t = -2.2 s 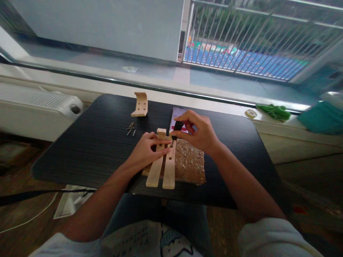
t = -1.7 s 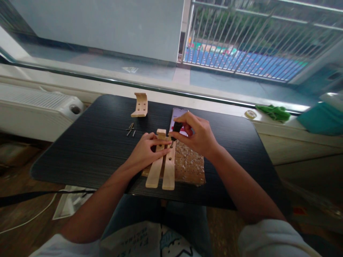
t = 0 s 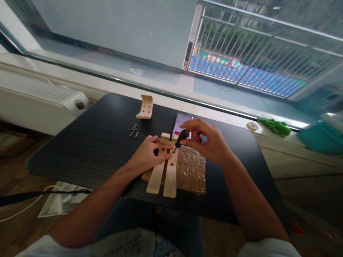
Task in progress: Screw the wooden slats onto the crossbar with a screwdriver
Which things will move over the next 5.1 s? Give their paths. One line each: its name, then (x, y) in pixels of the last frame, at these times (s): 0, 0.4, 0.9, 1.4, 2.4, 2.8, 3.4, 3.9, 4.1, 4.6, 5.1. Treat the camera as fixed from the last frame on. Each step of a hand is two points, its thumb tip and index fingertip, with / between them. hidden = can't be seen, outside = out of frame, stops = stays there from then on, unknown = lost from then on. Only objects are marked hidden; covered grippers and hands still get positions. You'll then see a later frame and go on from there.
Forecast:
right hand: (180, 141)/(178, 129) (178, 140)/(181, 133) (184, 141)/(177, 132) (180, 141)/(170, 134) (175, 144)/(174, 136) (173, 142)/(174, 134) (179, 141)/(171, 133) (183, 142)/(173, 134) (181, 142)/(172, 137) (175, 143)/(174, 134) (178, 142)/(175, 128)

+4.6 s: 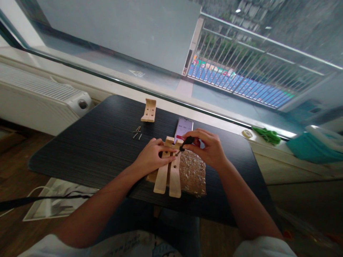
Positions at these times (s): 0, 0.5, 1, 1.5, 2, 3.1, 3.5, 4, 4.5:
black-handled screwdriver: (185, 144) (186, 143) (203, 142) (213, 142) (212, 143) stops
left hand: (175, 158)/(176, 150) (175, 157)/(176, 150) (175, 157)/(176, 150) (175, 157)/(175, 150) (173, 154)/(174, 150) (134, 126)/(133, 126) (139, 138)/(137, 137) stops
right hand: (181, 146)/(181, 139) (183, 146)/(181, 133) (203, 142)/(208, 131) (220, 140)/(222, 134) (218, 140)/(220, 134) stops

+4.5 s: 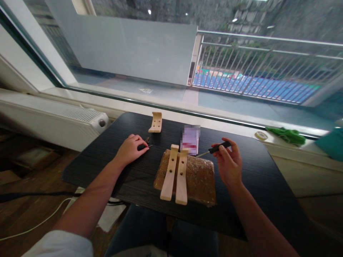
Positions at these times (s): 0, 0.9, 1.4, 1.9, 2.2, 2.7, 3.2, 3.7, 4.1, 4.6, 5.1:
small metal screw: hidden hidden hidden hidden hidden (148, 142) (149, 141) (150, 143) (150, 144) (170, 156) (180, 166)
left hand: (148, 148)/(147, 149) (147, 144)/(147, 145) (146, 143)/(146, 143) (143, 140)/(145, 137) (145, 140)/(147, 139) (147, 140)/(148, 137) (149, 141)/(148, 140) (150, 144)/(149, 143) (149, 145)/(148, 144) (169, 156)/(168, 156) (181, 166)/(180, 167)

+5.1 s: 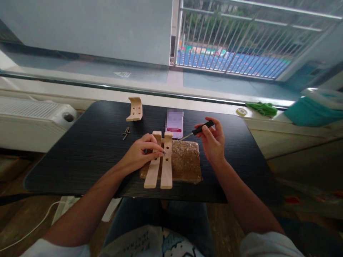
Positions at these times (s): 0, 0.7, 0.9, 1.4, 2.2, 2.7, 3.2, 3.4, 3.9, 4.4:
black-handled screwdriver: (199, 130) (198, 131) (197, 131) (195, 132) (172, 139) (169, 143) stops
right hand: (202, 127)/(206, 119) (202, 127)/(205, 119) (201, 127)/(205, 120) (199, 129)/(202, 119) (174, 143)/(165, 123) (170, 148)/(156, 129) (172, 147)/(153, 129) (172, 145)/(152, 130) (171, 145)/(157, 140) (173, 143)/(158, 137)

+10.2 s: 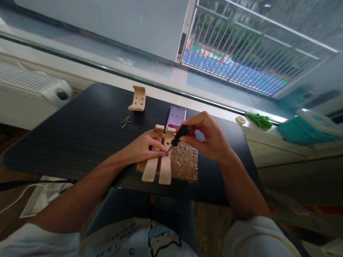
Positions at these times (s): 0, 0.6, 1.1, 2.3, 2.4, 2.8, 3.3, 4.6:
right hand: (181, 138)/(181, 127) (177, 138)/(184, 126) (176, 140)/(185, 127) (181, 141)/(172, 132) (182, 142)/(172, 133) (182, 138)/(171, 131) (180, 138)/(171, 128) (175, 143)/(173, 129)

